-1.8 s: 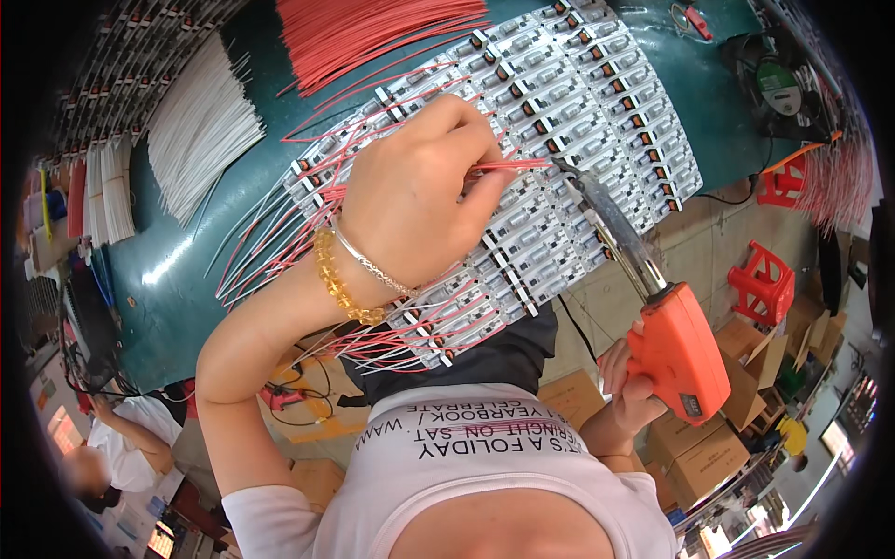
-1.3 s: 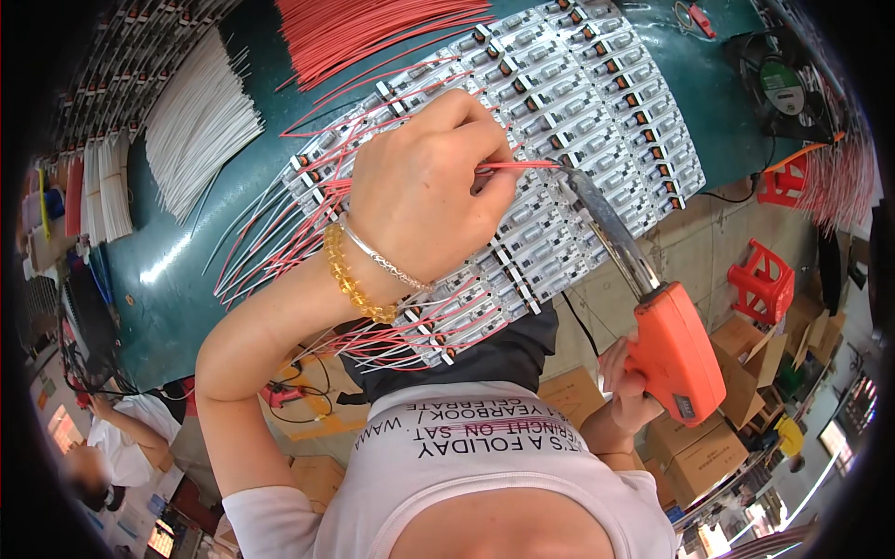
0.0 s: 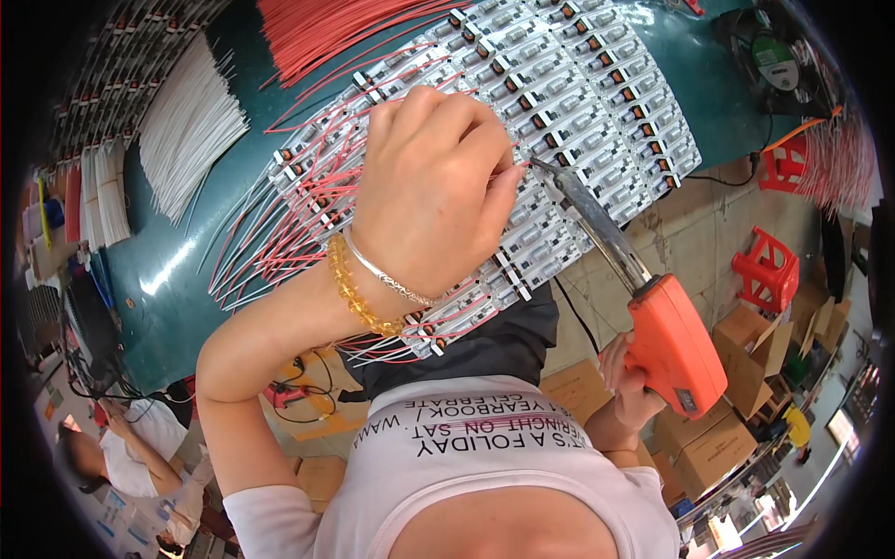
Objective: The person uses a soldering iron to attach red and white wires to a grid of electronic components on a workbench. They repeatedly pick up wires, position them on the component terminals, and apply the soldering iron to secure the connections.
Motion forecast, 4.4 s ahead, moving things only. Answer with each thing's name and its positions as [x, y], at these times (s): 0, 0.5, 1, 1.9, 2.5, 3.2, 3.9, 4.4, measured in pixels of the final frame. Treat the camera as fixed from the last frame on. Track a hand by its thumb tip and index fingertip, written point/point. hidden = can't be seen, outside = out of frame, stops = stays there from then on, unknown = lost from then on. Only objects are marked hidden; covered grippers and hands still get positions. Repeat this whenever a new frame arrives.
orange soldering gun: [660, 309] [672, 311] [676, 333] [678, 332] [651, 342] [690, 311] [690, 302] [694, 349]
small bunch of red wires: [506, 170] [506, 172] [523, 186] [518, 172] hidden hidden hidden hidden
small bunch of red wires: hidden hidden hidden hidden hidden hidden outside [533, 209]
left hand: [504, 171]/[491, 169] [504, 171]/[491, 169] [517, 185]/[509, 183] [512, 182]/[508, 181] [524, 207]/[521, 208] [500, 114]/[496, 106] outside [517, 217]/[504, 217]
right hand: [624, 382]/[636, 320] [639, 387]/[644, 306] [646, 396]/[644, 329] [649, 401]/[648, 318] [621, 394]/[615, 374] [669, 356]/[654, 312] [657, 368]/[657, 300] [658, 417]/[657, 329]

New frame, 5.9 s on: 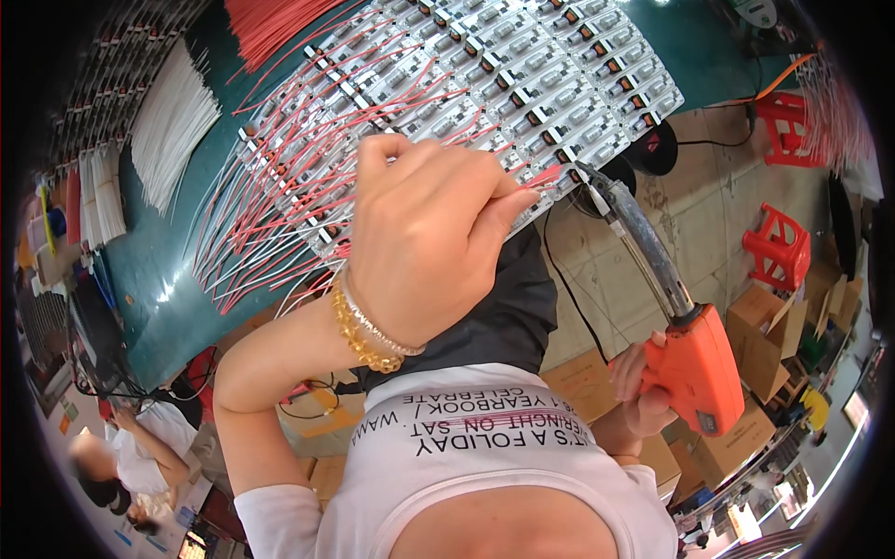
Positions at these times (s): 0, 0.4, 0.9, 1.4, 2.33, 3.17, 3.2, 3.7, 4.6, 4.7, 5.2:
orange soldering gun: [691, 335] [669, 331] [674, 334] [663, 336] [673, 349] [673, 349] [674, 348] [705, 301] [713, 216] [728, 225] [779, 192]
small bunch of red wires: [534, 183] [529, 179] [529, 180] [535, 187] [545, 201] [542, 198] [543, 198] outside hidden hidden hidden
small bunch of white wires: hidden hidden hidden hidden hidden hidden hidden hidden hidden [191, 75] [199, 37]
right hand: [652, 410]/[654, 319] [634, 400]/[627, 360] [637, 406]/[646, 328] [627, 402]/[620, 360] [633, 415]/[644, 346] [631, 405]/[631, 354] [634, 407]/[637, 347] [670, 373]/[664, 295] [668, 306]/[681, 221] [678, 312]/[679, 238] [753, 286]/[728, 221]

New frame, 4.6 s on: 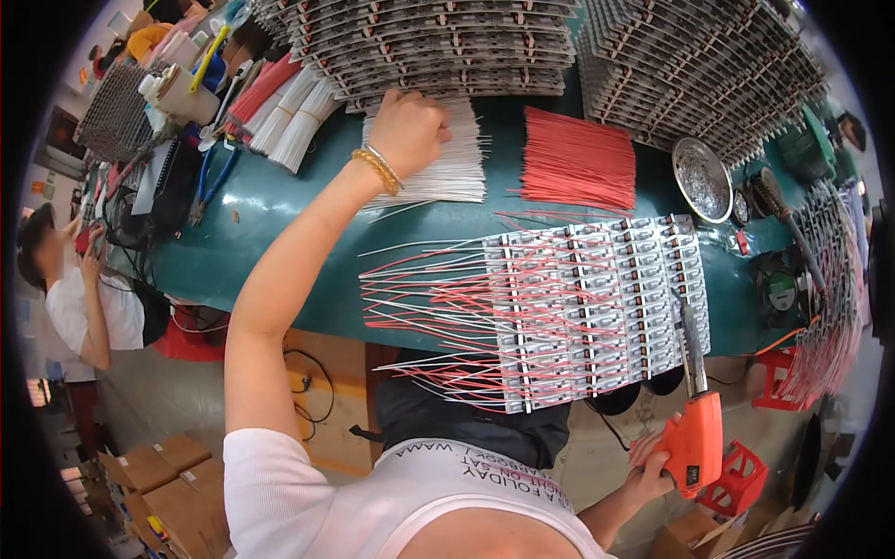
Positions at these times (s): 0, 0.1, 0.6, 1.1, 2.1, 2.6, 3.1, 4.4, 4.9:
orange soldering gun: [699, 414] [706, 418] [740, 407] [694, 337] [687, 345] [697, 358] [685, 354] [675, 373] [682, 376]
small bunch of white wires: hidden [450, 129] [520, 143] [583, 218] [584, 222] [586, 230] [584, 233] [591, 246] [591, 247]
left hand: [444, 132]/[439, 130] [444, 129]/[438, 128] [518, 155]/[506, 158] [586, 223]/[573, 224] [585, 225]/[571, 226] [592, 237]/[580, 231] [592, 238]/[579, 234] [589, 251]/[583, 246] [591, 251]/[584, 246]
right hand: [660, 454]/[680, 415] [666, 456]/[676, 422] [710, 451]/[706, 421] [671, 383]/[674, 358] [657, 389]/[669, 364] [672, 400]/[671, 370] [660, 397]/[662, 376] [646, 416]/[659, 388] [648, 418]/[661, 385]

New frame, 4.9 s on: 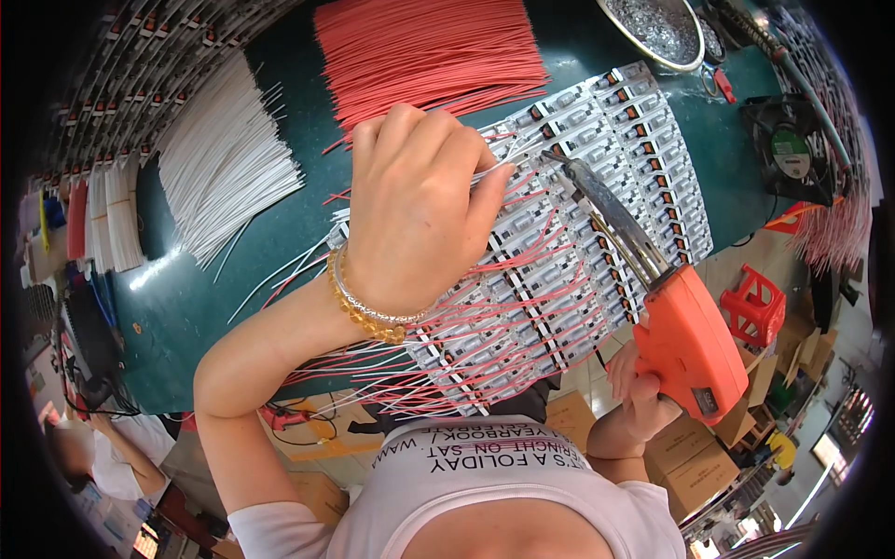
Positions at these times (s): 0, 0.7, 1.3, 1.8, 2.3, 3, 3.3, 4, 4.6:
orange soldering gun: [681, 306] [672, 317] [681, 325] [673, 329] [672, 335] [690, 349] [687, 356] [674, 350] [683, 355]
small bunch of white wires: [492, 168] [501, 191] [501, 191] [512, 204] [522, 204] [539, 204] [531, 221] stops
left hand: [495, 172]/[479, 172] [504, 198]/[490, 203] [507, 196]/[489, 199] [512, 208]/[501, 210] unknown
right hand: [642, 388]/[655, 311] [638, 394]/[644, 323] [646, 405]/[650, 327] [640, 406]/[642, 337] [636, 407]/[647, 336] [662, 416]/[658, 341] [654, 424]/[652, 345] [639, 417]/[652, 346] [655, 421]/[655, 347]

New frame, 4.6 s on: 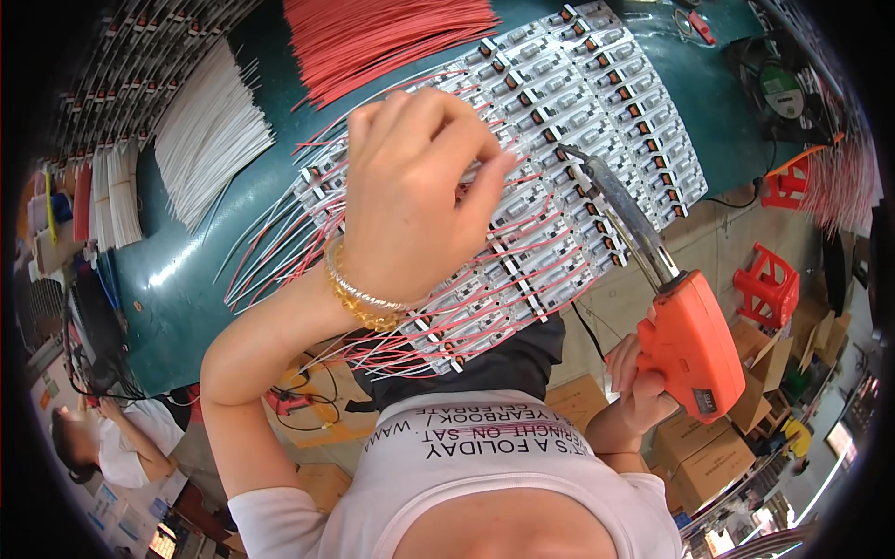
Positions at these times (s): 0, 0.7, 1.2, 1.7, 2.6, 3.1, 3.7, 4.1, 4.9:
orange soldering gun: [684, 309] [677, 310] [685, 326] [674, 328] [676, 337] [680, 342] [696, 292] [698, 300] [680, 348]
small bunch of white wires: [498, 158] [500, 176] [512, 188] [514, 193] [529, 209] [530, 211] hidden hidden hidden
small bunch of white wires: hidden hidden hidden hidden hidden hidden hidden [216, 103] [526, 220]
left hand: [495, 169]/[482, 168] [496, 180]/[485, 181] [508, 192]/[498, 189] [509, 193]/[500, 191] [521, 207]/[516, 212] [524, 209]/[519, 213] [227, 108]/[214, 103] [216, 113]/[209, 119] [523, 229]/[506, 237]
right hand: [655, 383]/[653, 303] [641, 386]/[648, 310] [654, 398]/[653, 323] [634, 395]/[646, 334] [647, 407]/[647, 336] [640, 408]/[651, 337] [667, 353]/[665, 296] [668, 369]/[664, 303] [654, 418]/[650, 337]

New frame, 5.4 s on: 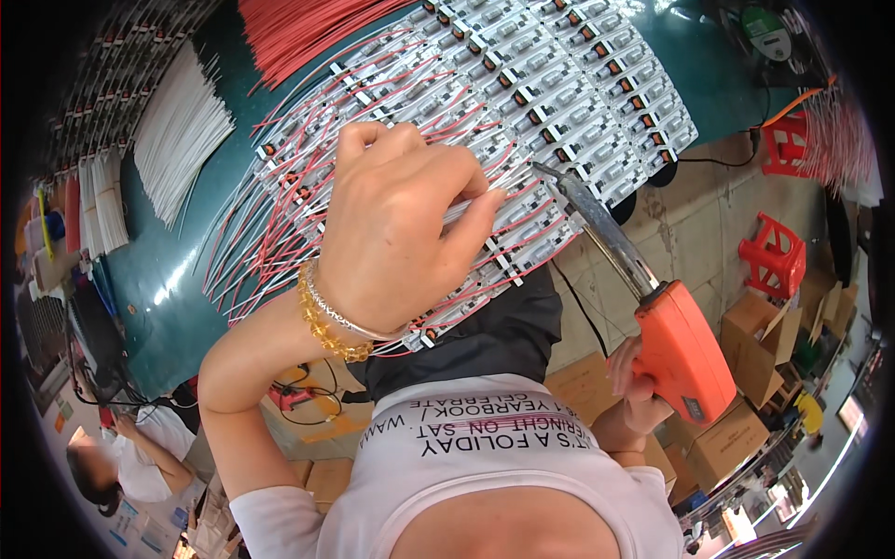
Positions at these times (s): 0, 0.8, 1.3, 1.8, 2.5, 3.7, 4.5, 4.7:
orange soldering gun: [670, 314] [681, 334] [680, 339] [696, 341] [690, 347] [686, 359] [707, 331] [732, 288]
small bunch of white wires: [489, 190] [506, 202] [504, 205] [511, 214] hidden [544, 240] [541, 238] [437, 98]
left hand: [486, 199]/[467, 204] [502, 207]/[489, 207] [499, 206]/[487, 209] [509, 215]/[494, 216] unknown
right hand: [636, 395]/[641, 332] [650, 411]/[652, 329] [634, 409]/[647, 347] [664, 414]/[664, 332] [651, 413]/[660, 345] [648, 426]/[650, 365] [669, 403]/[671, 316] [698, 359]/[707, 279]

